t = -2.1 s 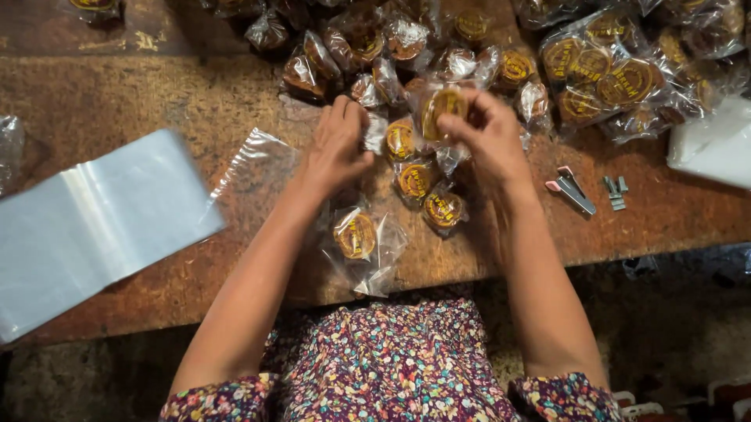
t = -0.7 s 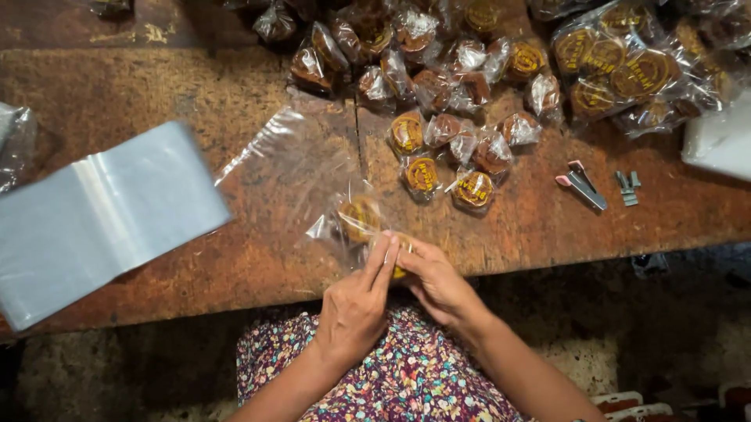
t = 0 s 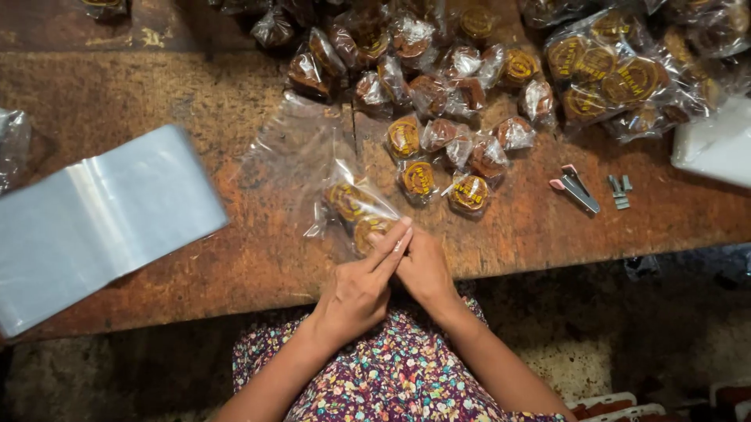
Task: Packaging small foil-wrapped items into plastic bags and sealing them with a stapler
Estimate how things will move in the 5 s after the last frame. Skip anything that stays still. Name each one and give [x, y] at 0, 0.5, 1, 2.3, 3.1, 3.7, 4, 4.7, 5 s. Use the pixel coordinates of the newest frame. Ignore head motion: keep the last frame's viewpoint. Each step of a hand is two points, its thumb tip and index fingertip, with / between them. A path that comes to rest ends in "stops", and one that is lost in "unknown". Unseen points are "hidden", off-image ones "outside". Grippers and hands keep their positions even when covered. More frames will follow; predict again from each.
clear plastic bag: [326, 182] [338, 190] [359, 204] [376, 202] [365, 207] [354, 223] [367, 227] [390, 225] [389, 228]
wrapped brown cake with yellow label: [347, 200] [347, 200] [347, 200] [379, 169] [357, 169] [347, 186] [352, 186] [350, 169] [346, 167]
wrapped brown cake with yellow label: [372, 234] [361, 230] hidden [355, 213] [337, 213] [326, 230] [338, 230] [338, 223] [331, 218]
left hand: [380, 279]/[414, 235] [399, 288]/[434, 254] [387, 241]/[389, 245] [375, 267]/[366, 267] [393, 284]/[399, 289] [427, 311]/[414, 321] [350, 185]/[355, 154] [363, 187]/[358, 171] [364, 186]/[355, 168]
right hand: [382, 244]/[383, 236] [372, 239]/[376, 209] [376, 244]/[374, 214] [374, 232]/[380, 213] [356, 234]/[363, 208] [342, 250]/[351, 246] [379, 223]/[379, 225] [369, 226]/[359, 228] [363, 237]/[359, 230]

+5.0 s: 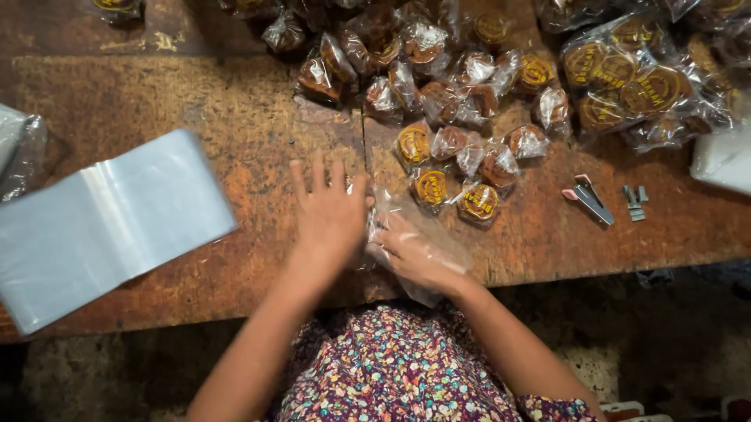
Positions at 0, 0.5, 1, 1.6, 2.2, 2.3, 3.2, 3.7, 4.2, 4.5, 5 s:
clear plastic bag: [397, 240] [387, 242] [351, 216] [360, 228] [358, 222] [355, 223] [360, 221] [391, 238] [388, 234] [375, 203] [374, 206]
wrapped brown cake with yellow label: [356, 192] [349, 191] [338, 189] [338, 189] [338, 189] [338, 189] [338, 189] [338, 189] [354, 170] [350, 147] [352, 119]
wrapped brown cake with yellow label: [339, 235] [325, 226] [309, 216] [309, 216] [309, 216] [309, 216] [309, 216] [309, 216] [321, 195] hidden hidden
wrapped brown cake with yellow label: [478, 202] [478, 202] [484, 199] [467, 175] [435, 297] [433, 284] [367, 227] hidden hidden hidden hidden
wrapped brown cake with yellow label: [429, 188] [429, 188] [429, 188] [429, 188] [429, 188] [429, 188] [429, 188] [429, 188] [429, 188] [438, 189] [470, 191]
left hand: [373, 198]/[364, 179] [374, 189]/[363, 159] [412, 292]/[407, 272] [401, 284]/[403, 293] [395, 285]/[418, 250] [394, 285]/[425, 254] [409, 306]/[439, 261] [401, 238]/[406, 203] [389, 222]/[391, 178] [381, 199]/[384, 155] [370, 181]/[380, 140]
right hand: [370, 249]/[366, 242] [464, 251]/[453, 250] [465, 212]/[479, 175] [458, 200]/[472, 157] [430, 296]/[407, 251] [426, 274]/[415, 239] [382, 254]/[390, 210] [380, 224]/[391, 218] [456, 223]/[447, 253] [422, 205]/[438, 184] [453, 232]/[462, 196]

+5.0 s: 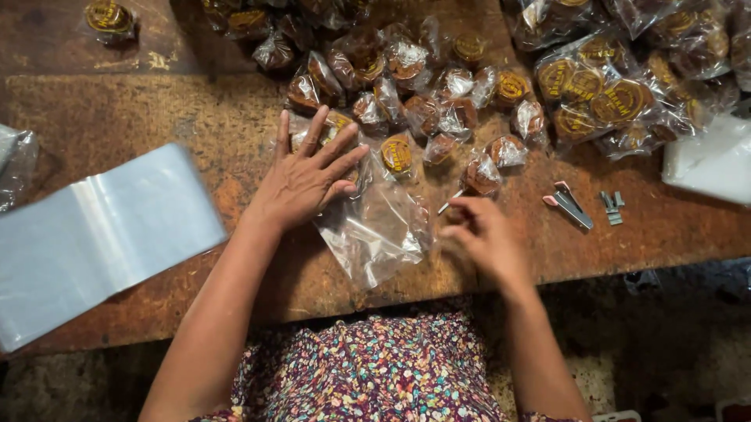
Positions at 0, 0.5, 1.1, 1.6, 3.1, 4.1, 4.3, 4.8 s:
clear plastic bag: [361, 213] [364, 213] [351, 196] [345, 190] [358, 209] [368, 212] [371, 214] [345, 201]
wrapped brown cake with yellow label: hidden hidden [299, 153] [299, 153] [291, 170] [291, 169] [295, 168] [299, 168]
wrapped brown cake with yellow label: [453, 197] [489, 198] [467, 195] [407, 261] hidden hidden hidden [339, 233]
wrapped brown cake: [482, 173] [482, 173] [467, 202] hidden hidden hidden hidden hidden
wrapped brown cake with yellow label: [529, 120] [529, 120] [529, 120] [529, 120] [529, 120] [501, 136] [481, 166] [486, 217]
wrapped brown cake: [507, 151] [507, 151] [507, 151] [507, 151] [507, 151] [485, 171] [480, 174] [482, 226]
left hand: [357, 189]/[365, 149] [359, 190]/[367, 150] [383, 266]/[389, 258] [375, 287]/[394, 238] [371, 188]/[346, 145] [370, 190]/[346, 143] [376, 187]/[348, 144] [392, 277]/[410, 277]
right hand: [439, 237]/[446, 202] [475, 202]/[486, 172] [453, 212]/[477, 165] [400, 258]/[387, 234] [397, 255]/[396, 230] [504, 144]/[510, 126] [475, 188]/[491, 149] [482, 229]/[483, 195]

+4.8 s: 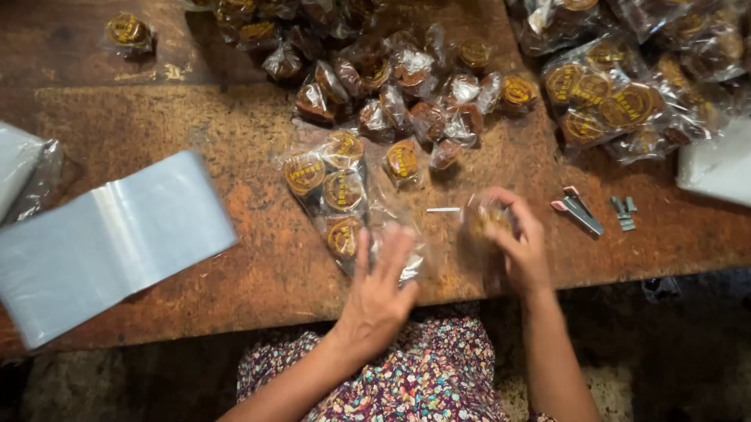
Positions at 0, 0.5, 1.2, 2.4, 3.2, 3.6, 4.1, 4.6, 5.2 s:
clear plastic bag: [350, 205] [356, 202] [372, 202] [379, 206] [380, 207] [381, 208] [374, 208] [365, 203] [368, 203]
wrapped brown cake with yellow label: [341, 149] [341, 149] [351, 157] [339, 151] [335, 163] [334, 165] [325, 174] [314, 173] [315, 170]
wrapped brown cake with yellow label: [304, 173] [304, 173] [324, 190] hidden [313, 198] [312, 202] [309, 215] stops
wrapped brown cake with yellow label: [343, 191] [343, 191] [366, 192] hidden hidden hidden hidden hidden hidden
wrapped brown cake with yellow label: [344, 237] [352, 233] [381, 233] [383, 229] [383, 228] [383, 232] [392, 231] [387, 220] [392, 219]
wrapped brown cake with yellow label: [488, 220] [448, 209] [402, 196] [395, 183] [392, 180] [392, 188] [388, 185] [381, 177] [382, 182]
left hand: [396, 280]/[414, 281] [405, 267]/[428, 233] [432, 269]/[448, 241] [375, 204]/[388, 170] [394, 243]/[397, 190] [395, 246]/[397, 191] [401, 248]/[403, 192] [399, 237]/[398, 189] [397, 225]/[400, 179]
right hand: [486, 233]/[487, 199] [411, 248]/[413, 228] [411, 239]/[423, 198] [412, 226]/[408, 221] [405, 223]/[403, 208] [402, 238]/[392, 225] [401, 203]/[407, 197] [395, 190]/[408, 188] [400, 216]/[396, 207]

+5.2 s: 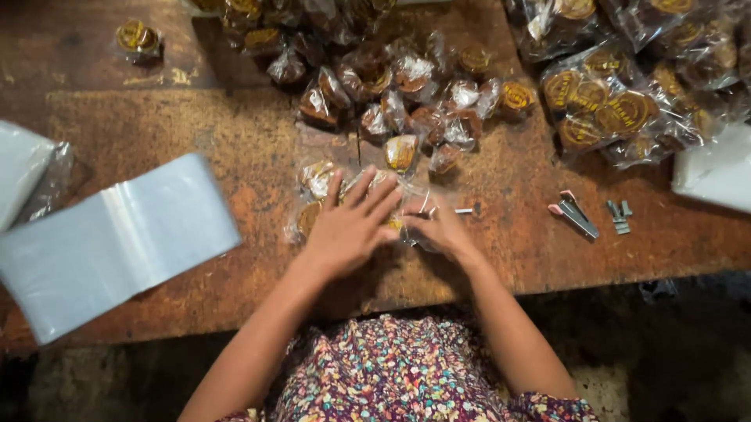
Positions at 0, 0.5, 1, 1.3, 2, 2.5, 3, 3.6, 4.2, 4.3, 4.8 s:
clear plastic bag: [370, 211] [382, 214] [379, 219] [378, 220] [383, 214] [418, 228] [413, 259] [413, 272] [427, 285] [429, 290] [416, 282]
wrapped brown cake with yellow label: [319, 179] [320, 193] [320, 206] [320, 208] hidden hidden hidden hidden hidden hidden hidden
left hand: [398, 233]/[402, 189] [380, 239]/[344, 204] [405, 248]/[394, 198] [406, 246]/[394, 196] [382, 223]/[367, 156] [405, 267]/[385, 221] [370, 262]/[382, 258] [402, 275]/[405, 265] [412, 284]/[420, 296] [414, 280]/[425, 288] [405, 280]/[405, 279]
right hand: [401, 224]/[397, 214] [416, 225]/[412, 206] [408, 227]/[407, 224] [400, 210]/[399, 197] [426, 190]/[395, 175] [476, 275]/[477, 166] [452, 285]/[481, 212] [438, 269]/[432, 274] [450, 256]/[441, 258] [440, 261]/[433, 261] [416, 321]/[421, 270]

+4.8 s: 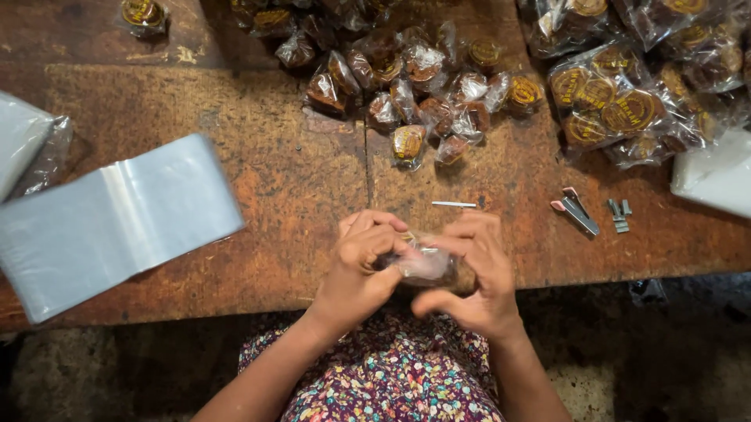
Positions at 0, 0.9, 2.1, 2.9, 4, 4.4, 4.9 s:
clear plastic bag: [425, 264] [420, 263] [439, 256] [448, 253] [641, 133] hidden hidden
small metal stapler with pink tips: [576, 212] [576, 212] [559, 197] [475, 262] [738, 144] outside [584, 211]
left hand: [413, 262]/[413, 260] [418, 262]/[401, 259] [432, 268]/[427, 263] [448, 270]/[449, 250] [334, 172]/[330, 158] [232, 196]/[192, 195] [226, 197]/[201, 202]
right hand: [425, 301]/[430, 251] [447, 269]/[432, 249] [543, 207]/[547, 188] [488, 272]/[474, 245] [656, 171]/[657, 172] outside [573, 206]/[581, 191]

